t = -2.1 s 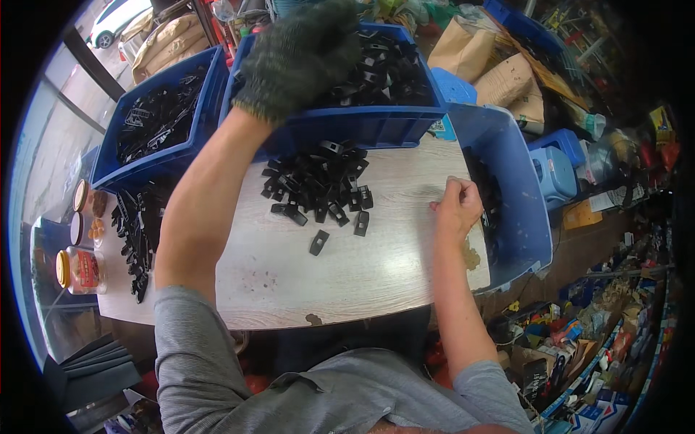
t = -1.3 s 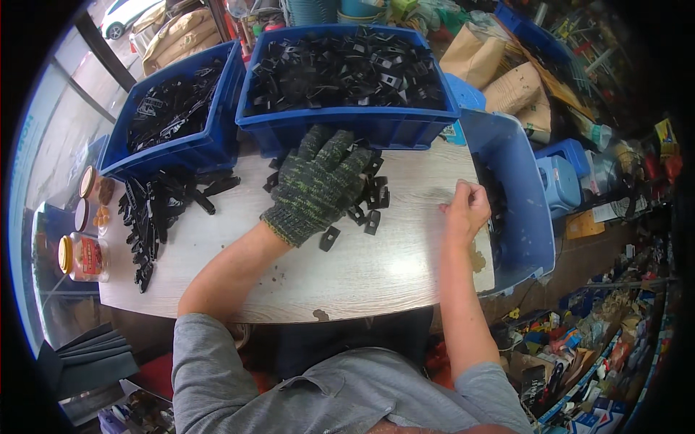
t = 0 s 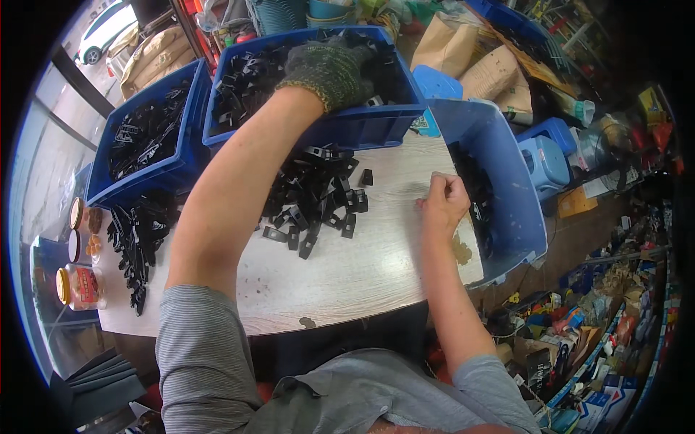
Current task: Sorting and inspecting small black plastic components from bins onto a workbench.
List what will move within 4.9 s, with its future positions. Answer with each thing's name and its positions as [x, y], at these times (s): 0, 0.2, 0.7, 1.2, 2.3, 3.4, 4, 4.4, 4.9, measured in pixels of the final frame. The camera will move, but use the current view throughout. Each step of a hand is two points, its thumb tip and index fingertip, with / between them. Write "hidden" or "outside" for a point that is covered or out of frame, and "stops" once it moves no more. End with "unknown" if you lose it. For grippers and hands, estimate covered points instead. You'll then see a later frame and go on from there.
handful of black plastic clips: hidden hidden [367, 78] [363, 81] [323, 132] hidden hidden hidden hidden
left hand: [372, 83]/[368, 51] [371, 80]/[371, 49] [372, 90]/[382, 59] [368, 84]/[374, 58] [340, 130]/[340, 96] [290, 97]/[268, 58] [302, 89]/[302, 56] stops

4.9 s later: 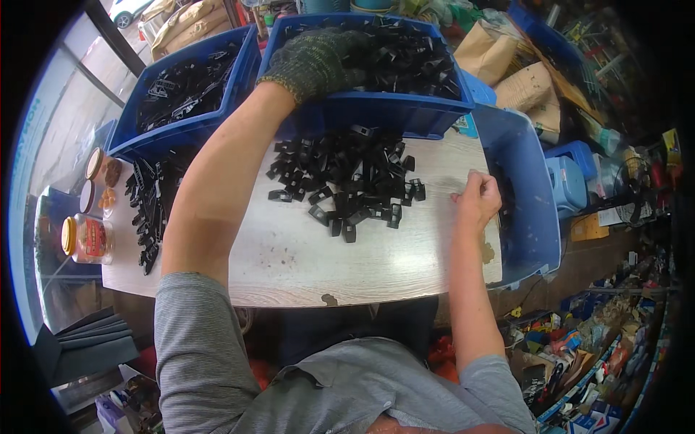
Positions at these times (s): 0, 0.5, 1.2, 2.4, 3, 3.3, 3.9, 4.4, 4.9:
handful of black plastic clips: [353, 62] [355, 50] [369, 164] hidden hidden hidden hidden hidden hidden
handful of black plastic clips: hidden hidden hidden hidden hidden hidden [410, 66] [392, 56] [365, 142]
left hand: [362, 68]/[363, 41] [375, 59]/[366, 29] [372, 161]/[376, 132] [396, 77]/[380, 50] [402, 79]/[394, 59] [400, 76]/[392, 60] [403, 77]/[399, 63] [409, 61]/[395, 39] [370, 134]/[371, 110]

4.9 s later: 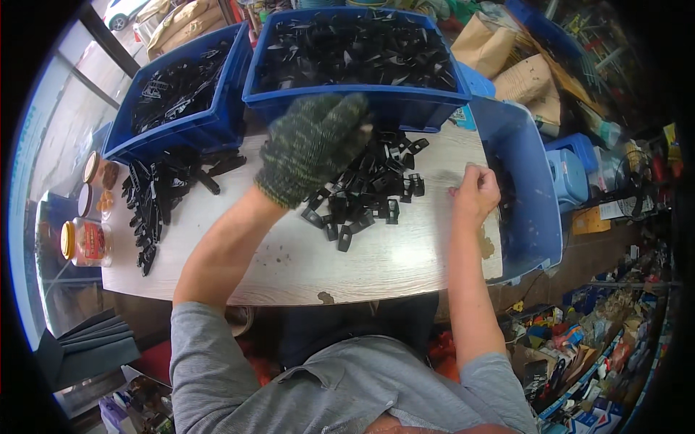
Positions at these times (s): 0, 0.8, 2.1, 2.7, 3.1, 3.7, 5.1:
small black plastic clip: hidden hidden hidden hidden hidden [365, 215] [359, 236]
left hand: [363, 128]/[364, 104] [320, 144]/[324, 131] [330, 232]/[330, 223] [329, 214]/[328, 210] [313, 204]/[306, 183] [359, 234]/[353, 206] [223, 260]/[219, 249]
right hand: [470, 165]/[465, 172] [469, 163]/[465, 169] [472, 154]/[468, 160] [474, 153]/[472, 153] [455, 173]/[447, 177] [369, 213]/[363, 226] [366, 225]/[357, 239]

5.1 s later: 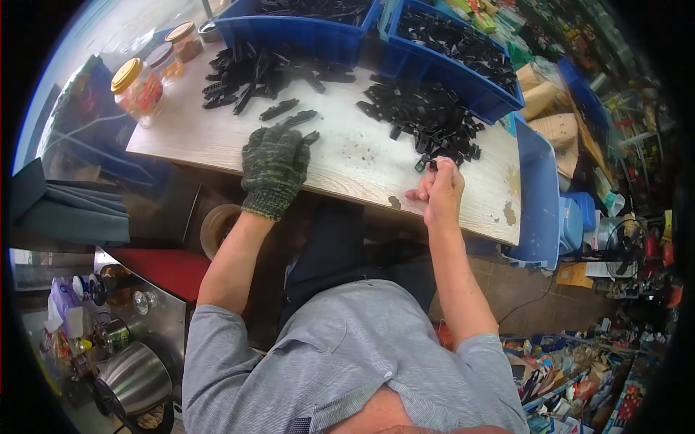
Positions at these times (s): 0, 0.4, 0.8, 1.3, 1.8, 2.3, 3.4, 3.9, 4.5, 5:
small black plastic clip: [432, 164] [428, 167] [425, 167] [428, 167] [451, 173] [529, 190] hidden hidden hidden hidden
long black plastic lever: [309, 138] [417, 171] [418, 171] [422, 171] [438, 170] [530, 193] hidden hidden hidden hidden
long black plastic lever: [299, 118] [299, 118] [299, 118] [299, 118] [299, 118] [299, 118] hidden [340, 131] [428, 176] [429, 175]
left hand: [303, 145]/[301, 136] [410, 171]/[408, 165] [413, 164]/[413, 156] [416, 161]/[411, 150] [410, 153]/[412, 143] [418, 153]/[423, 138] [316, 124]/[299, 105] [334, 143]/[333, 134] [416, 172]/[415, 166] [429, 168]/[426, 157]
right hand: [441, 156]/[429, 167] [444, 158]/[430, 167] [439, 162]/[430, 175] [442, 163]/[436, 180] [466, 167]/[454, 180] [516, 174]/[503, 175] [451, 160]/[437, 173] [450, 162]/[434, 172] [446, 169]/[433, 176] [447, 167]/[438, 186]

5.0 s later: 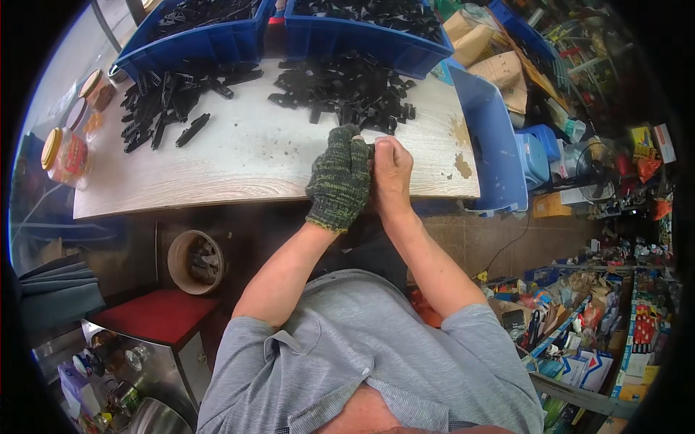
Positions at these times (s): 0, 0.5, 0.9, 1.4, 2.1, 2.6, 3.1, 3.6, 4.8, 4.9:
small black plastic clip: hidden hidden hidden hidden hidden [374, 138] [374, 147] [371, 147] [367, 155] [369, 155]
long black plastic lever: [192, 130] [192, 130] [192, 130] [192, 130] [192, 130] [192, 130] [192, 130] [223, 129] [359, 162] [361, 162]
left hand: [359, 145]/[354, 134] [355, 153]/[352, 139] [351, 156]/[349, 143] [350, 157]/[349, 144] [357, 151]/[359, 139] [370, 149]/[369, 125] [261, 127]/[238, 110] [226, 140]/[217, 130] [347, 156]/[345, 139] [347, 155]/[345, 137]
right hand: [378, 138]/[375, 160] [378, 138]/[372, 156] [383, 138]/[372, 156] [383, 141]/[376, 164] [470, 135]/[453, 135] [376, 140]/[369, 149] [384, 139]/[374, 159] [384, 139]/[373, 159] [379, 148]/[374, 165] [378, 149]/[374, 165]

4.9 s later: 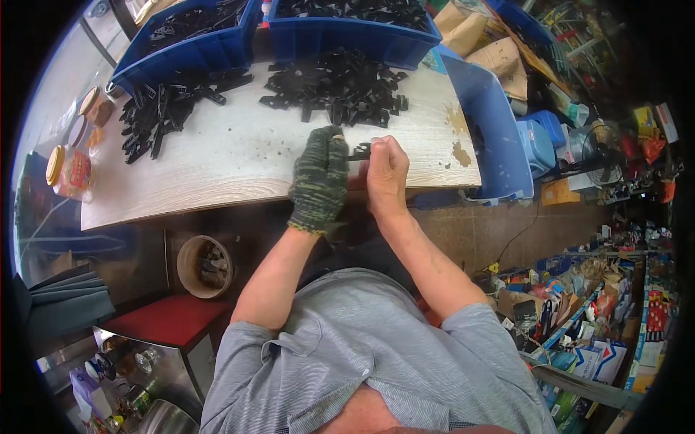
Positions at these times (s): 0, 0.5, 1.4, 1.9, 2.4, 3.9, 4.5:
small black plastic clip: hidden hidden hidden [341, 133] [347, 135] [345, 140] [364, 134]
long black plastic lever: [215, 97] [215, 97] [215, 97] [215, 97] hidden [340, 145] [348, 136]
left hand: [342, 151]/[338, 133] [307, 111]/[301, 97] [309, 109]/[305, 102] [321, 117]/[318, 108] [239, 113]/[235, 90] [333, 141]/[334, 128] [269, 109]/[275, 95]
right hand: [373, 143]/[370, 159] [382, 136]/[374, 153] [385, 112]/[382, 116] [344, 125]/[341, 132] [355, 124]/[346, 141] [352, 129]/[351, 144] [372, 123]/[371, 141]

